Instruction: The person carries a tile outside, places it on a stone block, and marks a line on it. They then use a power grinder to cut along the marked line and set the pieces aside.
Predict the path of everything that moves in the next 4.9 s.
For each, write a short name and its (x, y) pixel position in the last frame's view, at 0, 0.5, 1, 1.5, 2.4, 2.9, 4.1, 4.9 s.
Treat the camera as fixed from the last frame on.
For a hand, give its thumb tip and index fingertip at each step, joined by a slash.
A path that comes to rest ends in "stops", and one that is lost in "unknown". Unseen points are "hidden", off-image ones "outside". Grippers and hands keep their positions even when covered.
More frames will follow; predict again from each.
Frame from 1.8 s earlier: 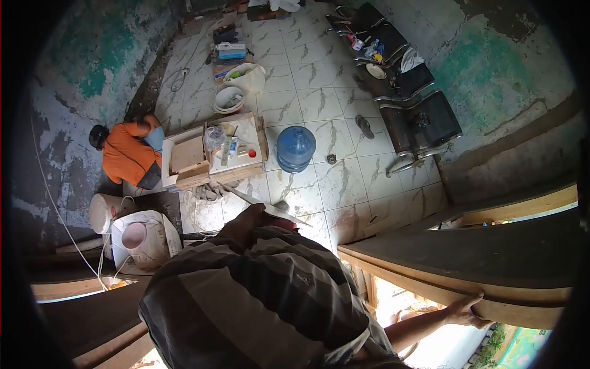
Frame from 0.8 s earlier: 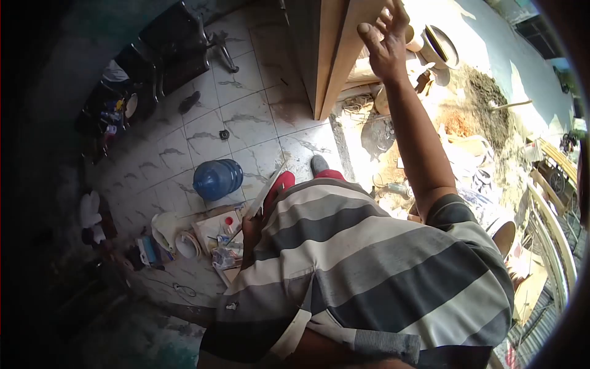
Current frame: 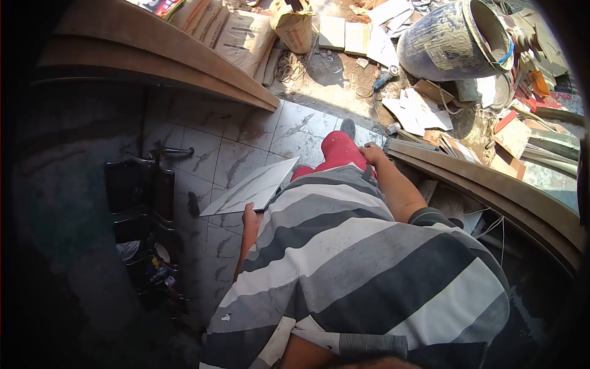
large white marble-pattern tile with marked lines: (254, 189) (319, 115) (363, 51) (348, 5) (350, 12) (341, 20) (335, 29) (335, 28)
left hand: (253, 203)/(256, 198) (302, 131)/(303, 132) (347, 53)/(347, 60) (339, 7)/(338, 11) (340, 27)/(339, 28) (336, 33)/(335, 33) (332, 50)/(329, 56) (355, 50)/(356, 54)
right hand: (357, 150)/(365, 146) (408, 112)/(410, 115) (416, 128)/(418, 131) (374, 125)/(374, 129) (381, 61)/(380, 66) (379, 58)/(378, 64) (386, 65)/(384, 68) (389, 64)/(385, 64)

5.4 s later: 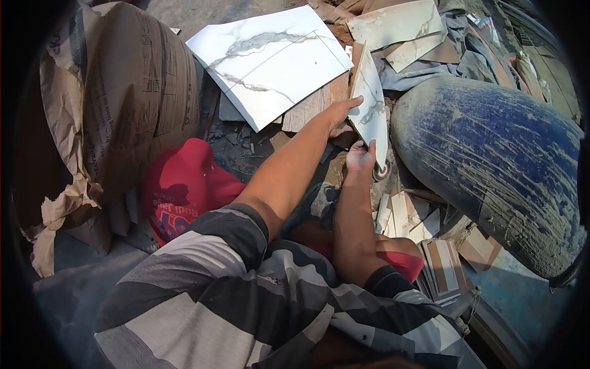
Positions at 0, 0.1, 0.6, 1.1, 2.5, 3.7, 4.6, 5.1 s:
large white marble-pattern tile with marked lines: (271, 63) (271, 63) (271, 63) (271, 63) (271, 63) (280, 68) (304, 96) (309, 105)
white marble-pattern tile offcut: (371, 103) (370, 104) (399, 60) (448, 51) (427, 56) stops
left hand: (362, 100)/(367, 109) (361, 101)/(365, 106) (380, 89)/(387, 70) (432, 38)/(435, 34) (356, 11)/(352, 2) (235, 120)/(244, 123) (240, 42)/(230, 50) (269, 35)/(259, 40)
right hand: (375, 140)/(372, 135) (376, 139)/(372, 134) (375, 114)/(392, 116) (426, 240)/(437, 224) (430, 241)/(422, 233) (342, 40)/(344, 46) (339, 159)/(329, 161) (322, 171)/(311, 175)

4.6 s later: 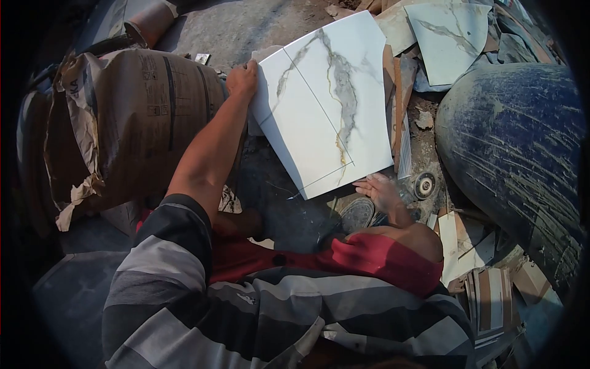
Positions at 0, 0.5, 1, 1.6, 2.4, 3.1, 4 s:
large white marble-pattern tile with marked lines: (324, 106) (332, 114) (347, 116) (366, 107) (355, 107) (350, 113) (357, 100)
blue angle grinder: (417, 194) (417, 194) (417, 194) (417, 194) (417, 194) (404, 195) (406, 196)
left hand: (252, 61)/(249, 69) (281, 50)/(275, 56) (315, 54)/(304, 59) (333, 47)/(324, 46) (322, 55)/(317, 43) (293, 158)/(288, 161) (282, 143)/(298, 158)
right hand: (369, 173)/(360, 176) (352, 187)/(342, 191) (351, 189)/(341, 190) (362, 178)/(352, 181) (358, 172)/(348, 181) (399, 204)/(412, 209) (380, 206)/(394, 207)

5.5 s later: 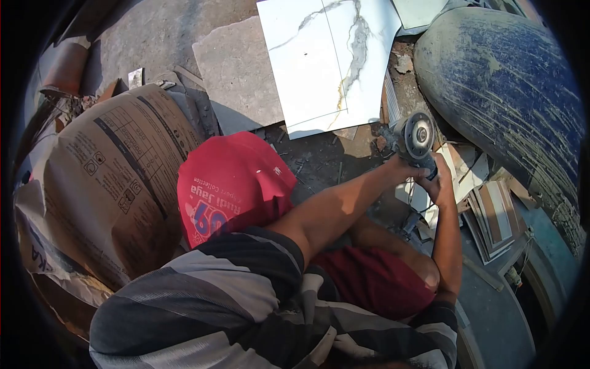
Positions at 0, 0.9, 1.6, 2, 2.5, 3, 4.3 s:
blue angle grinder: (417, 149) (460, 93) (477, 134) (476, 182) (479, 200) (451, 167) (440, 162)
left hand: (426, 176)/(428, 159) (464, 131)/(438, 90) (456, 179)/(435, 147) (455, 221)/(446, 174) (449, 239)/(447, 200) (432, 212)/(424, 174) (428, 203)/(416, 168)
right hand: (415, 176)/(424, 155) (439, 123)/(449, 99) (474, 141)/(475, 116) (472, 183)/(469, 161) (481, 189)/(481, 175) (464, 153)/(470, 139) (455, 141)/(450, 134)

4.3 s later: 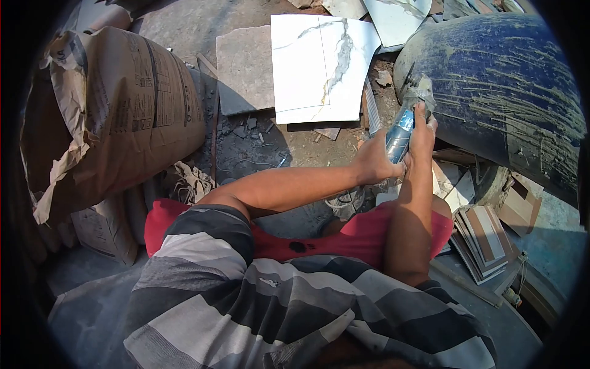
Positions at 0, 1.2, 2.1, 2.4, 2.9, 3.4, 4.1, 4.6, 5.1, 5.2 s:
large white marble-pattern tile with marked lines: (323, 68) (323, 68) (344, 69) (334, 69) stops
blue angle grinder: (407, 122) (401, 87) (323, 36) (314, 31) (309, 30) stops
left hand: (402, 166)/(388, 138) (343, 140)/(336, 142) (297, 126)/(297, 132) (289, 114)/(289, 121) (295, 121)/(291, 125) (299, 103)/(303, 75) (297, 108)/(301, 78) stops
right hand: (418, 102)/(418, 110) (379, 108)/(398, 101) (317, 60)/(336, 51) (309, 53)/(325, 44) (307, 53)/(321, 44) (304, 52)/(319, 44) stops

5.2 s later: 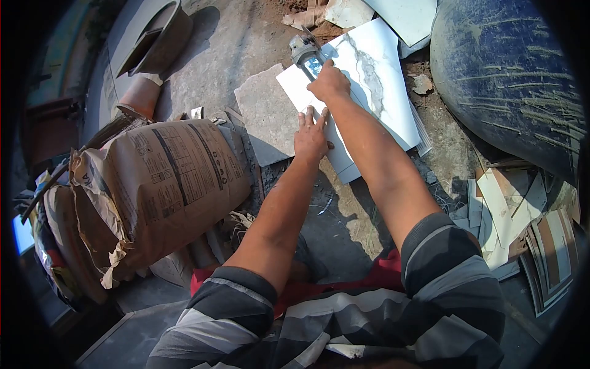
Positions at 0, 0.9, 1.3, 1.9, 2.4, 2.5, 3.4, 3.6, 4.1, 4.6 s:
blue angle grinder: (310, 61) (310, 61) (309, 62) (310, 64) (312, 65) (312, 65) (317, 71) (318, 72) (320, 74) (324, 78)
right hand: (312, 86)/(332, 67) (313, 87)/(332, 67) (313, 88)/(332, 69) (313, 89)/(333, 70) (315, 91)/(334, 73) (315, 91)/(334, 73) (320, 97)/(341, 76) (321, 99)/(342, 76) (326, 103)/(345, 82) (328, 108)/(346, 87)

